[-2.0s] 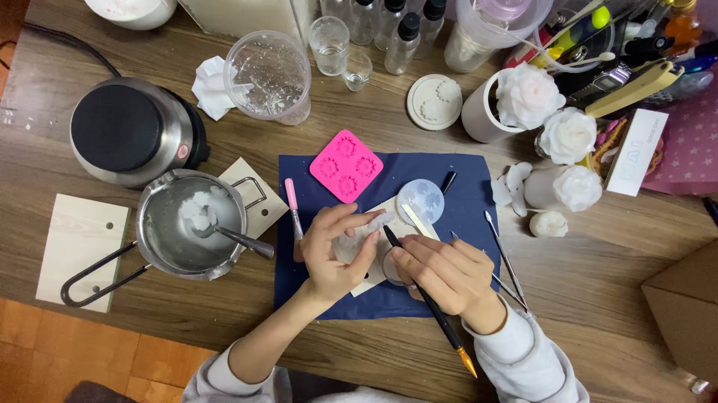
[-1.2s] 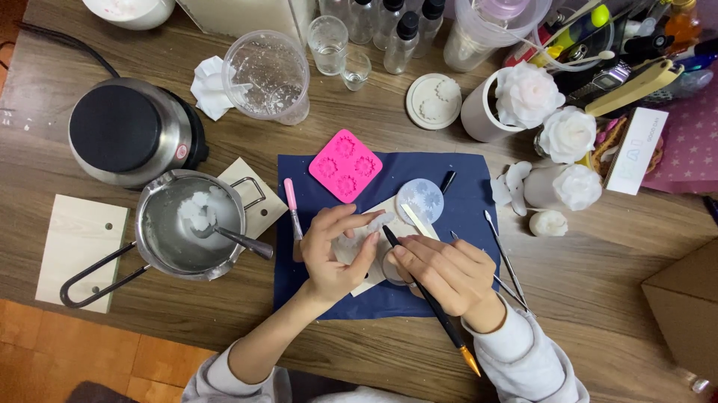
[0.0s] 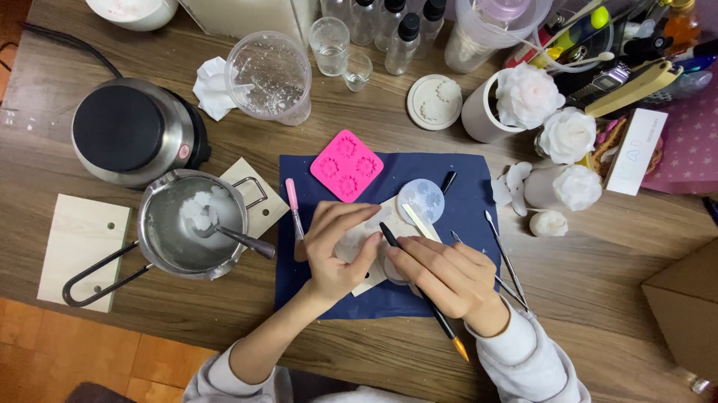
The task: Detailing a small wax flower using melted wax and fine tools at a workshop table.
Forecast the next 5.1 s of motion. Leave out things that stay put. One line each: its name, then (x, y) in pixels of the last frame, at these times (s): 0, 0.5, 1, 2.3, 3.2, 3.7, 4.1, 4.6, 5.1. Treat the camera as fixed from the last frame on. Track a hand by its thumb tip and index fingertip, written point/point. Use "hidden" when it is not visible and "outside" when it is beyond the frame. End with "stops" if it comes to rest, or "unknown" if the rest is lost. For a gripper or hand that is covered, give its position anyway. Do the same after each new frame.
right hand: (406, 263)/(394, 254) (412, 271)/(392, 256) (410, 263)/(398, 251) (404, 256)/(395, 250) (393, 259)/(388, 247) (412, 260)/(393, 251) (419, 271)/(408, 254) (412, 259)/(392, 252) (419, 259)/(404, 237)

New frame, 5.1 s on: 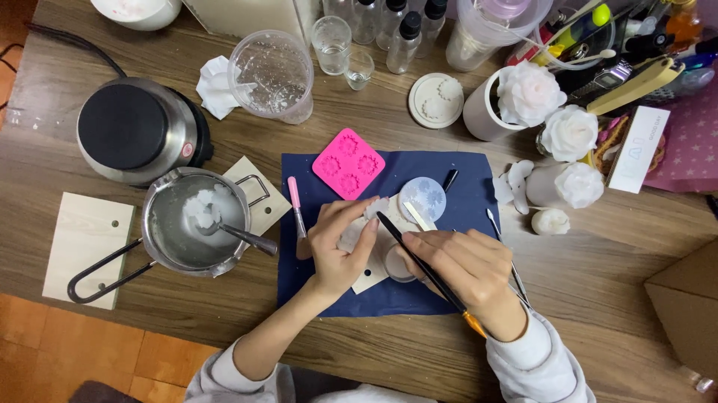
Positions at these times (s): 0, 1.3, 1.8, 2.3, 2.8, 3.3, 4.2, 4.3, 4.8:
black paintbrush with orange bristles: (431, 274) (423, 256) (422, 261) (415, 259) (414, 260) (409, 262) (420, 258) stops
left hand: (375, 217)/(376, 199) (375, 206)/(373, 191) (375, 209)/(373, 192) (368, 205)/(366, 189) (368, 206)/(369, 190) (370, 204)/(371, 189) (373, 204)/(373, 188) (376, 207)/(374, 188) (361, 199)/(386, 186)
right hand: (418, 252)/(403, 230) (398, 247)/(396, 221) (404, 247)/(405, 242) (412, 251)/(401, 243) (400, 251)/(396, 231) (404, 248)/(404, 244) (406, 249)/(401, 242) (407, 257)/(398, 247) (428, 258)/(401, 255)

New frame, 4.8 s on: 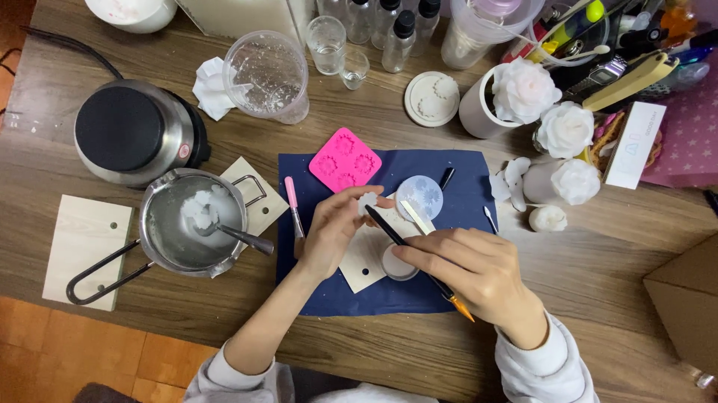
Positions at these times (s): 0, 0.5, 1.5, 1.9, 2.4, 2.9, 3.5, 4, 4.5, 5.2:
black paintbrush with orange bristles: (418, 262) (451, 264) (460, 187) (509, 198) (458, 190) (433, 174) stops
small white wax flower: (368, 204) (356, 205) (359, 205) (370, 212) (351, 188) (342, 175) (355, 201) (335, 191) (349, 201) (369, 215)
thin metal sculpting tool: (508, 285) (508, 285) (508, 285) (508, 285) (508, 285) (508, 285) (468, 318) (272, 354) outside (6, 226)
left hand: (358, 199)/(383, 186) (345, 200)/(366, 185) (342, 198)/(367, 183) (354, 209)/(374, 194) (335, 185)/(351, 176) (340, 184)/(341, 160) (357, 206)/(363, 185) (344, 206)/(339, 174) (360, 211)/(349, 201) (367, 226)/(365, 207)
right hand: (424, 258)/(398, 255) (424, 259)/(428, 254) (464, 211)/(470, 190) (480, 201)/(481, 203) (450, 205)/(474, 224) (556, 284)/(543, 281) (482, 276)/(494, 274) (600, 201)/(586, 208) (214, 241)/(202, 218) (238, 189)/(221, 190)

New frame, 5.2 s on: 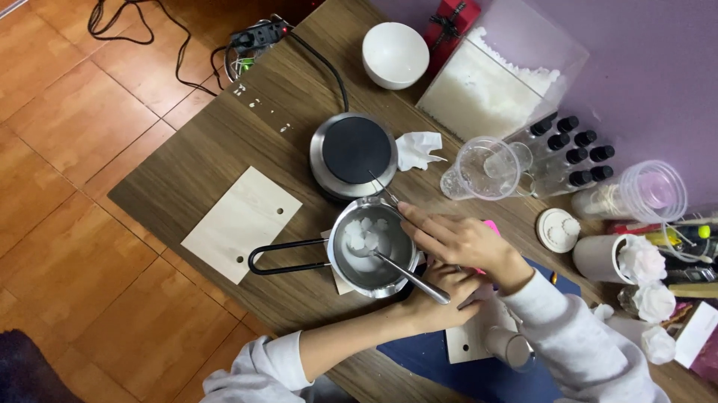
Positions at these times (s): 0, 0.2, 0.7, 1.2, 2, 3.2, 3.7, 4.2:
thin metal sculpting tool: (402, 206) (401, 204) (414, 202) (420, 197) (410, 187) (411, 191) stops
right hand: (422, 228)/(406, 223) (419, 229)/(410, 224) (422, 228)/(411, 219) (430, 219)/(416, 207) (429, 209)/(409, 197) (429, 213)/(411, 203) stops

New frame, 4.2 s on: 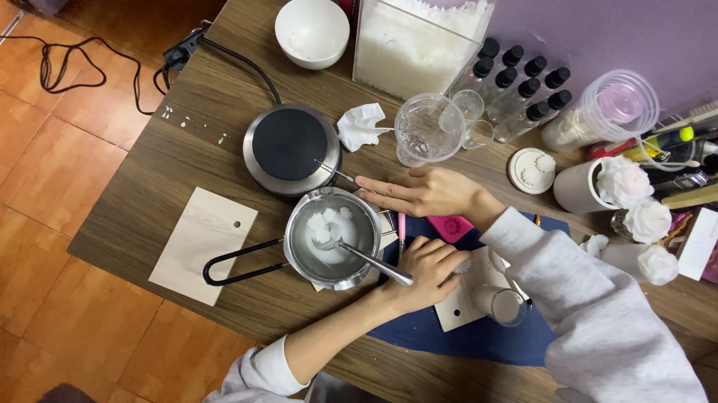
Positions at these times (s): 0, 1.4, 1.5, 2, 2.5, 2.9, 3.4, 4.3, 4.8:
thin metal sculpting tool: (357, 182) (362, 187) (360, 187) (356, 187) (355, 180) (371, 175) (403, 194) (351, 176) (355, 177)
left hand: (459, 273)/(470, 257) (515, 350)/(501, 337) (583, 395)/(546, 354) outside outside (465, 308)/(464, 304) (483, 271)/(464, 259) (465, 267)/(466, 246) (462, 264)/(462, 259)
right hand: (383, 197)/(364, 193) (394, 205)/(370, 201) (395, 200)/(366, 198) (395, 201)/(364, 202) (382, 206)/(367, 198) (402, 203)/(393, 199) (427, 224)/(396, 214) (375, 193)/(361, 189) (386, 183)/(359, 187)

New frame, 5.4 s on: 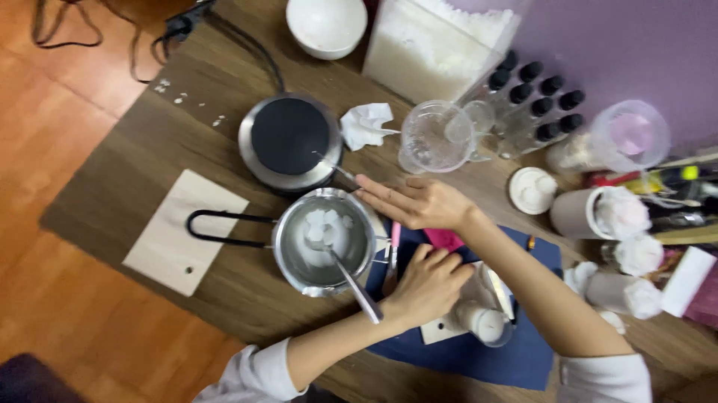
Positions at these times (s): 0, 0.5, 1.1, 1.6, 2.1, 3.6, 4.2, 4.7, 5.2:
thin metal sculpting tool: (356, 180) (358, 181) (360, 181) (359, 182) (371, 178) (429, 217) (394, 193) (377, 174) (382, 206)
left hand: (459, 286)/(471, 268) (470, 287)/(475, 263) (472, 280)/(474, 264) (472, 287)/(476, 265) (473, 286)/(479, 268) (476, 290)/(482, 273) (473, 291)/(478, 277) stops
right hand: (381, 201)/(364, 193) (380, 202)/(365, 192) (388, 194)/(359, 192) (384, 199)/(359, 194) (394, 187)/(379, 194) (409, 153)/(392, 172) (373, 167)/(362, 188) (360, 168)/(361, 161) (359, 211)/(389, 222)

